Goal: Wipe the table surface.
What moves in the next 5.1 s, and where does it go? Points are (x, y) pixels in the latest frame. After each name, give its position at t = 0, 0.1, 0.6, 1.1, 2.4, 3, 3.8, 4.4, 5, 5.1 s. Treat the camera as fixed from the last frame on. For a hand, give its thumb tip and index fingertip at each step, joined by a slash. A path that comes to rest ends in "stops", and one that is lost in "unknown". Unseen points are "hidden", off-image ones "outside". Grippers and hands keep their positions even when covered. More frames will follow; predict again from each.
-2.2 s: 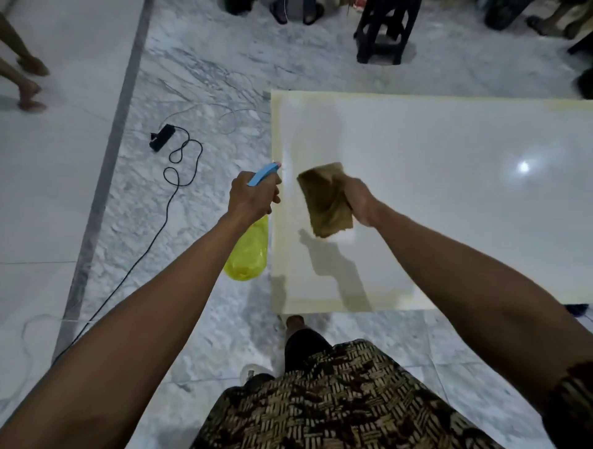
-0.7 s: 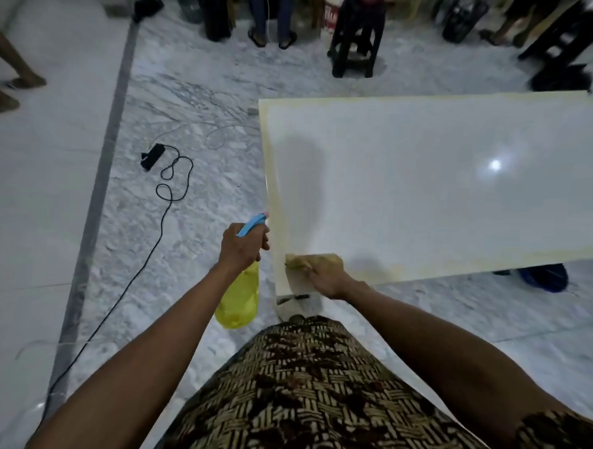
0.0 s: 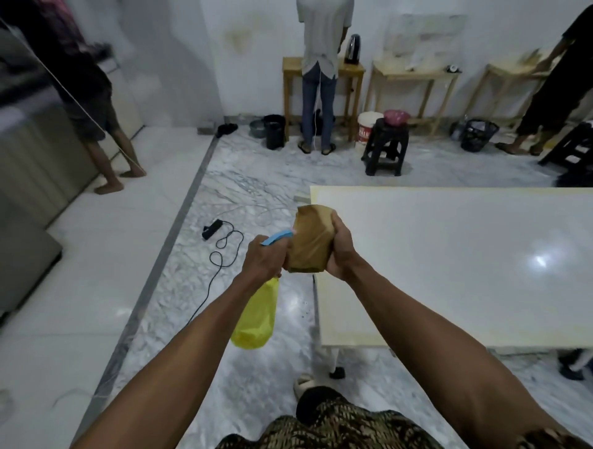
yellow spray bottle with blue trigger: (259, 301) (253, 297) (250, 251) (268, 202) (268, 209) (271, 266) (281, 412) (272, 345) (245, 243) (249, 230)
brown cleaning cloth: (310, 239) (304, 231) (299, 225) (318, 167) (318, 189) (324, 243) (327, 404) (314, 305) (284, 206) (288, 200)
left hand: (291, 240)/(291, 253) (288, 234)/(282, 253) (271, 208)/(273, 215) (283, 180)/(285, 186) (283, 188)/(286, 194) (290, 234)/(292, 243) (308, 350)/(313, 360) (296, 295)/(299, 309) (270, 200)/(266, 220) (271, 196)/(269, 209)
right hand: (333, 211)/(308, 222) (325, 202)/(300, 216) (306, 204)/(295, 215) (314, 168)/(317, 165) (309, 194)/(309, 195) (315, 252)/(311, 244) (332, 407)/(326, 396) (329, 283)/(313, 292) (298, 191)/(283, 199) (299, 186)/(288, 197)

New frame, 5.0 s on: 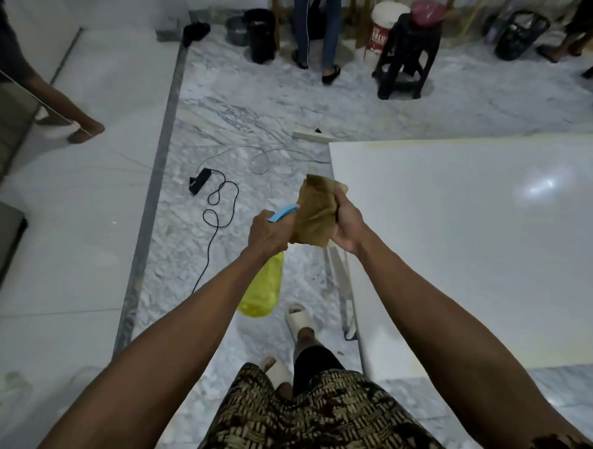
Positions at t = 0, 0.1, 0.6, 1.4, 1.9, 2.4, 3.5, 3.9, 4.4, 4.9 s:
yellow spray bottle with blue trigger: (266, 273) (267, 247) (271, 196) (270, 213) (276, 247) (291, 333) outside (295, 441) (340, 329) (413, 341)
brown cleaning cloth: (316, 211) (317, 194) (335, 137) (337, 154) (342, 186) (353, 244) (373, 356) (403, 340) (426, 293) (418, 265)
left hand: (298, 208)/(290, 231) (294, 193)/(292, 210) (287, 156)/(289, 170) (280, 177)/(283, 188) (290, 202)/(291, 221) (313, 280)/(312, 295) (341, 410)/(343, 424) (328, 375)/(329, 385) (377, 277)/(385, 284) (419, 271)/(428, 289)
right hand: (335, 186)/(311, 195) (333, 171)/(315, 184) (322, 143)/(329, 139) (326, 150)/(342, 137) (332, 183)/(349, 168) (339, 240)/(360, 223) (359, 362)/(372, 332) (415, 330)/(396, 332) (451, 283)/(422, 274) (433, 247)/(412, 258)

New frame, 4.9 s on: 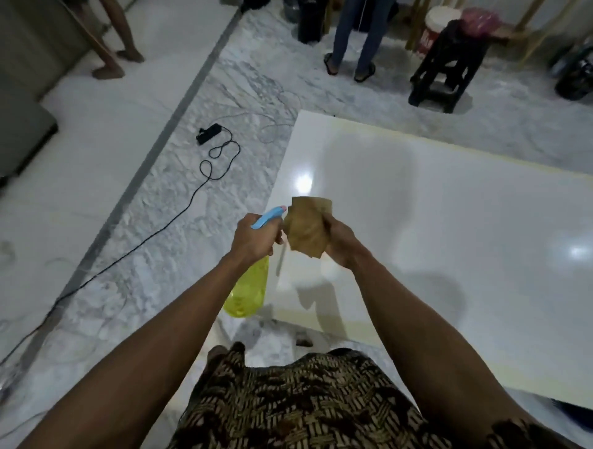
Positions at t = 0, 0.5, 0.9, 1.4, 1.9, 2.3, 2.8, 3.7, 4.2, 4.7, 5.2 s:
yellow spray bottle with blue trigger: (251, 274) (268, 375) outside outside (338, 445) (370, 448) outside outside outside outside outside
brown cleaning cloth: (307, 226) (285, 276) (303, 328) (249, 306) (249, 300) (262, 308) (297, 310) (307, 317) (387, 336) (472, 358) (564, 377)
left hand: (281, 217)/(284, 236) (275, 293)/(279, 309) (278, 386)/(288, 390) (276, 415)/(290, 410) (297, 400)/(302, 392) (325, 403)/(335, 400) (373, 426)/(383, 424) outside outside outside outside
right hand: (322, 211)/(307, 220) (290, 250)/(274, 264) (297, 307)/(289, 317) (259, 341)/(240, 321) (236, 316)/(223, 288) (256, 321)/(243, 290) (294, 330)/(278, 298) (321, 333)/(302, 313) (400, 357)/(383, 332) (484, 381)/(468, 355) (580, 402)/(561, 375)

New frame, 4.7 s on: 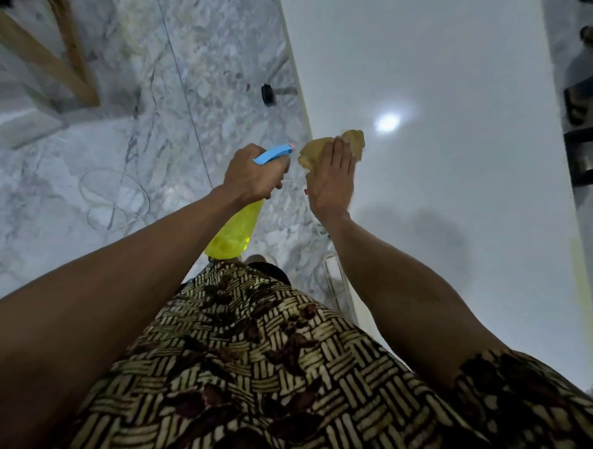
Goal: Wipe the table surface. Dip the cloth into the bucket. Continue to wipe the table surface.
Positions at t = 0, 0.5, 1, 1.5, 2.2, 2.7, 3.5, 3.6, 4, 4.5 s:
yellow spray bottle with blue trigger: (241, 215) (290, 300) (302, 406) outside outside outside outside outside outside outside
brown cleaning cloth: (332, 150) (359, 243) (385, 337) (400, 425) outside outside outside outside outside outside
left hand: (281, 164)/(282, 180) (331, 257)/(330, 265) (351, 373)/(346, 384) outside outside outside outside outside outside outside
right hand: (315, 173)/(332, 147) (342, 265)/(358, 241) (367, 353)/(387, 333) (388, 438)/(405, 418) outside outside outside outside outside outside

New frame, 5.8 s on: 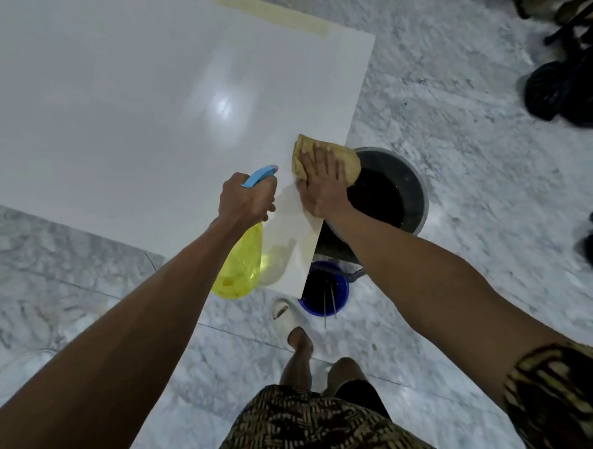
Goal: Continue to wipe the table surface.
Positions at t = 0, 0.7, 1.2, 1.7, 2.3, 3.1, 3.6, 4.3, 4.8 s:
yellow spray bottle with blue trigger: (241, 244) (187, 410) (158, 427) (230, 296) (308, 177) (315, 83) (319, 113) (322, 221) (294, 248)
brown cleaning cloth: (325, 162) (292, 279) (276, 342) (344, 238) (383, 135) (361, 39) (357, 52) (334, 133) (322, 176)
left hand: (270, 183)/(277, 180) (224, 348)/(241, 330) (217, 351)/(240, 341) (309, 236)/(302, 239) (356, 124)/(360, 130) (346, 32)/(356, 33) (348, 61)/(356, 62) (356, 154)/(341, 171) (329, 179)/(318, 190)
right hand: (302, 178)/(308, 151) (266, 298)/(270, 268) (319, 330)/(286, 317) (384, 212)/(349, 212) (394, 104)/(379, 124) (346, 49)/(354, 31) (346, 68)/(346, 55) (315, 156)/(328, 127) (303, 195)/(311, 168)

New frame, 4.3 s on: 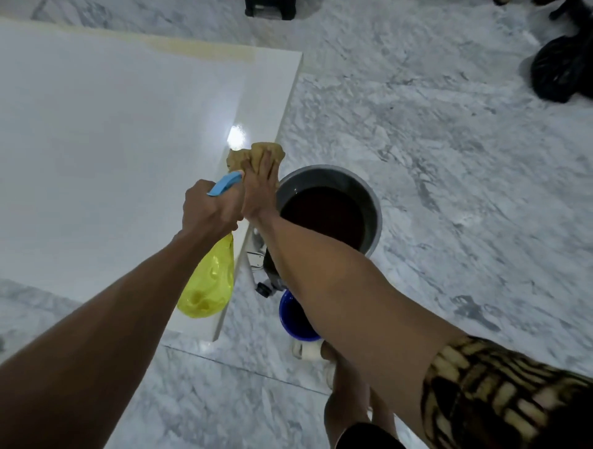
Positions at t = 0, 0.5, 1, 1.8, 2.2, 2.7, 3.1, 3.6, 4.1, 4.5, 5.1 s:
yellow spray bottle with blue trigger: (209, 259) (179, 291) (130, 399) outside outside (544, 259) (507, 77) outside outside outside outside
brown cleaning cloth: (255, 158) (244, 205) (219, 280) (308, 426) (538, 395) outside outside outside outside outside outside
left hand: (237, 185)/(235, 202) (210, 215)/(211, 225) (165, 321)/(175, 316) outside (479, 400)/(494, 411) (579, 212)/(565, 200) (523, 37)/(519, 64) outside outside outside outside
right hand: (238, 185)/(248, 153) (224, 227)/(233, 197) (205, 300)/(213, 272) (313, 420)/(299, 415) (578, 373)/(526, 371) outside outside outside outside outside outside

